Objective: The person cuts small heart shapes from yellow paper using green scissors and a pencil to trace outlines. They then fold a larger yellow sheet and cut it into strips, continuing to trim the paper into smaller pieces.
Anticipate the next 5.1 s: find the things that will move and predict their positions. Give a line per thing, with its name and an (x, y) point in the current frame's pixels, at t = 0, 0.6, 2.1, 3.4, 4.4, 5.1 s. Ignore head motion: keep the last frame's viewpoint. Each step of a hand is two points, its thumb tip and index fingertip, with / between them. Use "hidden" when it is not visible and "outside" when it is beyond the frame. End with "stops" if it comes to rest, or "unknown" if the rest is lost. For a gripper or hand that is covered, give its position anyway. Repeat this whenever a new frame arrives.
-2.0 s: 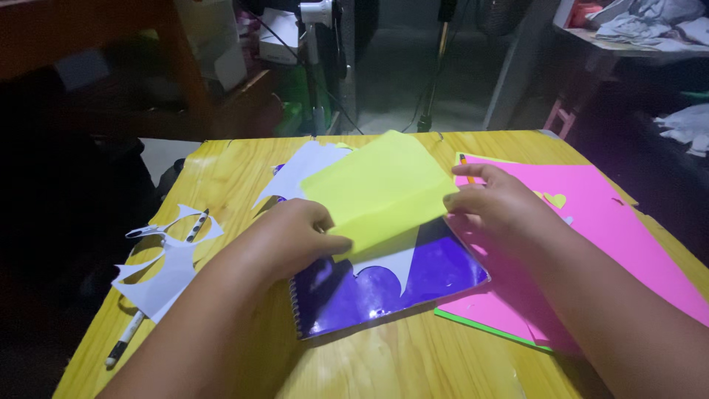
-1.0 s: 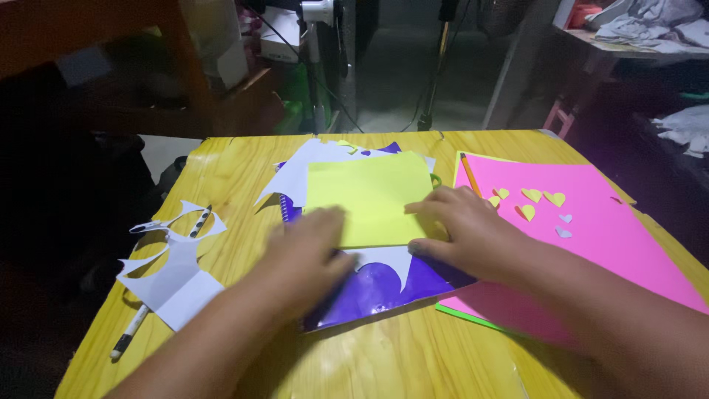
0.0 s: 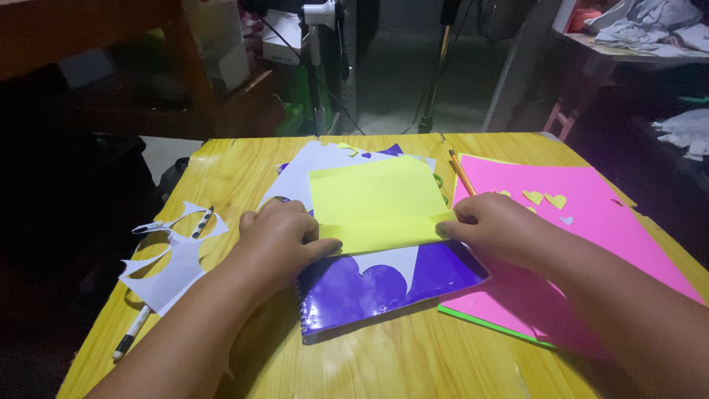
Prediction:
yellow paper sheet: (379, 206) (372, 201) (376, 200) (362, 208) stops
orange pencil: (462, 174) hidden (448, 203) stops
left hand: (334, 250)/(307, 254) (400, 290)/(395, 246) (419, 327)/(356, 245) (348, 247)/(335, 248) (323, 235)/(309, 236) (414, 286)/(381, 225)
right hand: (436, 229)/(462, 240) (433, 233)/(423, 201) (453, 266)/(446, 227) (412, 228)/(415, 221) (401, 222)/(409, 214) (406, 222)/(411, 207)

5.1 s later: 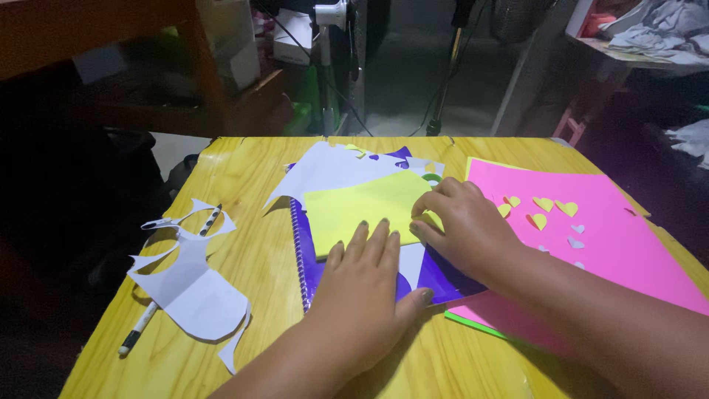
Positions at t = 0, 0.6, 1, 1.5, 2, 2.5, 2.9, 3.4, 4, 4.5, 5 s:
left hand: (423, 295)/(391, 232) (433, 306)/(391, 238) (421, 317)/(384, 237) (396, 295)/(358, 244) (392, 293)/(341, 234) (385, 296)/(325, 237) (387, 310)/(338, 235) (408, 313)/(352, 234) (346, 261)/(341, 224) (349, 275)/(363, 268) (330, 261)/(353, 238)
right hand: (416, 229)/(421, 214) (410, 240)/(401, 213) (401, 284)/(394, 231) (402, 270)/(399, 229) (412, 260)/(419, 214) (424, 259)/(427, 214) (427, 260)/(424, 216) (413, 269)/(405, 222) (419, 239)/(406, 206) (409, 257)/(409, 238) (402, 271)/(391, 230)

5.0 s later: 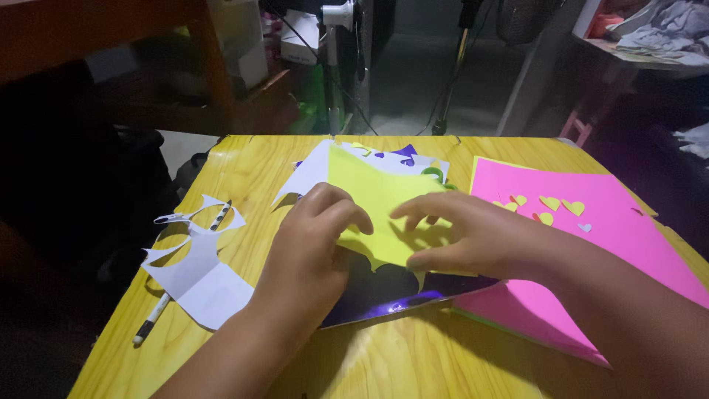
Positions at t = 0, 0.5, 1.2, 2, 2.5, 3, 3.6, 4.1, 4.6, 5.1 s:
yellow paper sheet: (382, 208) (363, 186) (360, 170) (345, 161) (327, 149) (292, 104) (311, 111) (317, 111) (316, 112) (322, 116)
green-handled scissors: (436, 178) (436, 178) (438, 186) (439, 191) (449, 177) (431, 210) (411, 200) stops
left hand: (340, 253)/(362, 230) (321, 228)/(328, 190) (367, 191)/(385, 223) (362, 196)/(365, 221) (362, 186)/(354, 201) (332, 146)/(340, 188) (352, 156)/(351, 167) (357, 154)/(357, 163) (356, 156)/(355, 165) (362, 152)/(360, 167)
right hand: (410, 264)/(400, 224) (422, 189)/(423, 179) (433, 179)/(440, 166) (447, 193)/(435, 178) (448, 182)/(446, 190) (436, 225)/(421, 241) (420, 205)/(412, 244) (417, 209)/(406, 239) (415, 223)/(407, 252) (418, 221)/(410, 251)

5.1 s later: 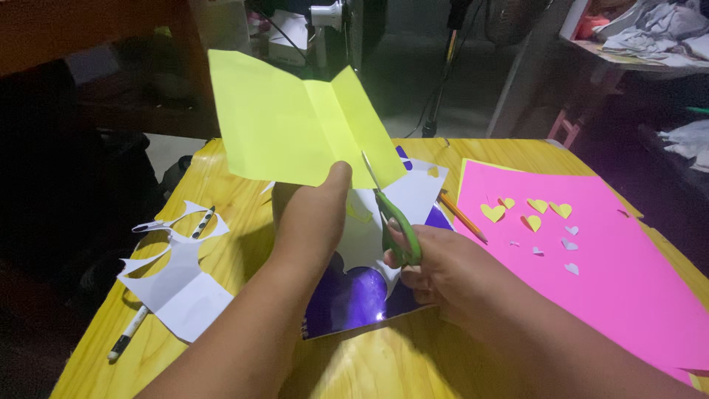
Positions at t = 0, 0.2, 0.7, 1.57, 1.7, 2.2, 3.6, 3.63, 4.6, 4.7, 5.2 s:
yellow paper sheet: (301, 127) (306, 127) (317, 124) (343, 139) (345, 138) (346, 143) (359, 129) (359, 129) (360, 137) stops
green-handled scissors: (390, 215) (392, 213) (397, 208) (408, 197) (408, 198) (408, 194) (414, 176) (415, 176) (421, 163) stops
left hand: (342, 163)/(342, 178) (343, 168)/(344, 180) (352, 168)/(355, 185) (367, 174)/(367, 194) (368, 176)/(367, 195) (370, 181)/(370, 194) (383, 176)/(381, 187) (384, 176)/(381, 186) (388, 189)/(387, 185) (389, 190)/(389, 184) (385, 190)/(384, 192)
right hand: (400, 232)/(394, 262) (401, 225)/(393, 250) (403, 217)/(398, 252) (404, 200)/(408, 232) (404, 201)/(409, 233) (407, 196)/(412, 227) (417, 179)/(410, 209) (417, 178)/(411, 208) (423, 165)/(421, 189) (423, 162)/(424, 186) (425, 154)/(428, 184)

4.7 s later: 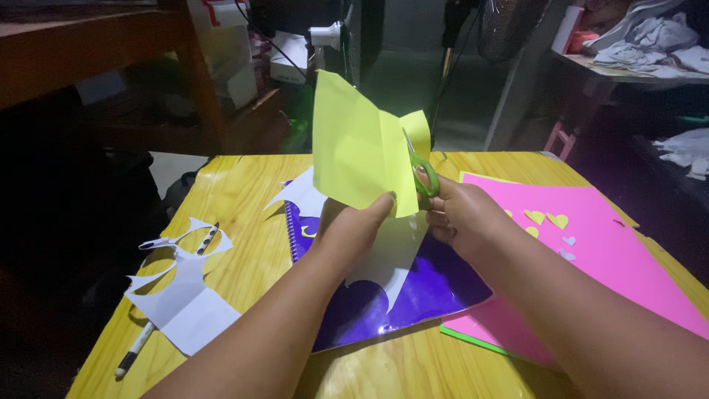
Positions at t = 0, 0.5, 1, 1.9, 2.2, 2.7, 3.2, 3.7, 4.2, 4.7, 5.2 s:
yellow paper sheet: (361, 150) (358, 149) (359, 150) (366, 151) (363, 152) (361, 157) (309, 164) (329, 167) (330, 154) stops
green-handled scissors: (420, 170) (423, 167) (422, 164) (420, 154) (419, 155) (418, 162) (436, 121) (388, 167) (429, 205) (398, 228) (398, 227)
left hand: (391, 197)/(390, 192) (386, 198)/(385, 200) (387, 200)/(384, 200) (394, 204)/(392, 186) (394, 206)/(392, 196) (390, 210)/(386, 205) (346, 196)/(355, 222) (364, 203)/(366, 229) (355, 192)/(363, 217) (353, 190)/(359, 220) (355, 190)/(361, 225)
right hand: (423, 170)/(424, 194) (425, 162)/(428, 192) (425, 157)/(422, 186) (423, 160)/(405, 174) (421, 157)/(402, 173) (420, 165)/(414, 186) (432, 132)/(440, 147) (395, 180)/(403, 173) (438, 183)/(413, 216) (401, 236)/(385, 251) (400, 240)/(385, 250)

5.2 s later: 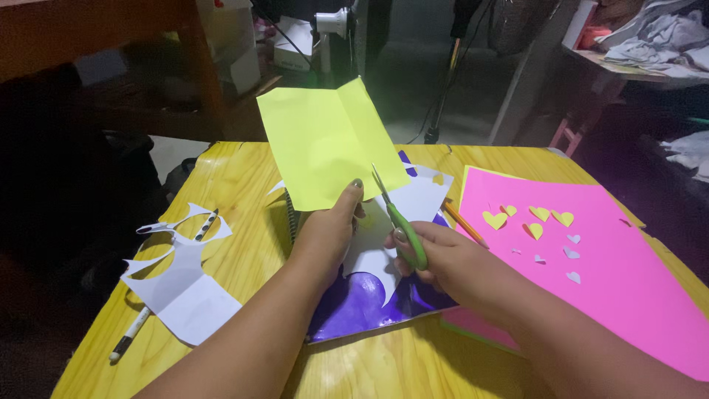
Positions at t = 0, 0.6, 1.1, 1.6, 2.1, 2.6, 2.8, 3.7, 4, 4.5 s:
yellow paper sheet: (330, 145) (337, 146) (344, 147) (351, 145) (349, 148) (356, 151) (356, 151) (366, 175) (371, 182) (374, 189)
green-handled scissors: (400, 225) (402, 220) (404, 216) (406, 208) (402, 206) (404, 197) (402, 192) (412, 198) stops
left hand: (358, 185)/(363, 221) (362, 189)/(365, 217) (368, 193)/(369, 209) (373, 193)/(376, 204) (372, 197)/(373, 214) (375, 200)/(377, 212) (377, 201)/(379, 216) (386, 219)/(389, 244) (389, 226)/(392, 241) (395, 232)/(398, 237)
right hand: (402, 238)/(386, 247) (408, 232)/(390, 242) (407, 225)/(392, 236) (406, 217)/(389, 229) (403, 211)/(389, 227) (404, 203)/(396, 227) (404, 196)/(398, 223) (409, 200)/(403, 227) (407, 201)/(402, 223) (408, 196)/(395, 217)

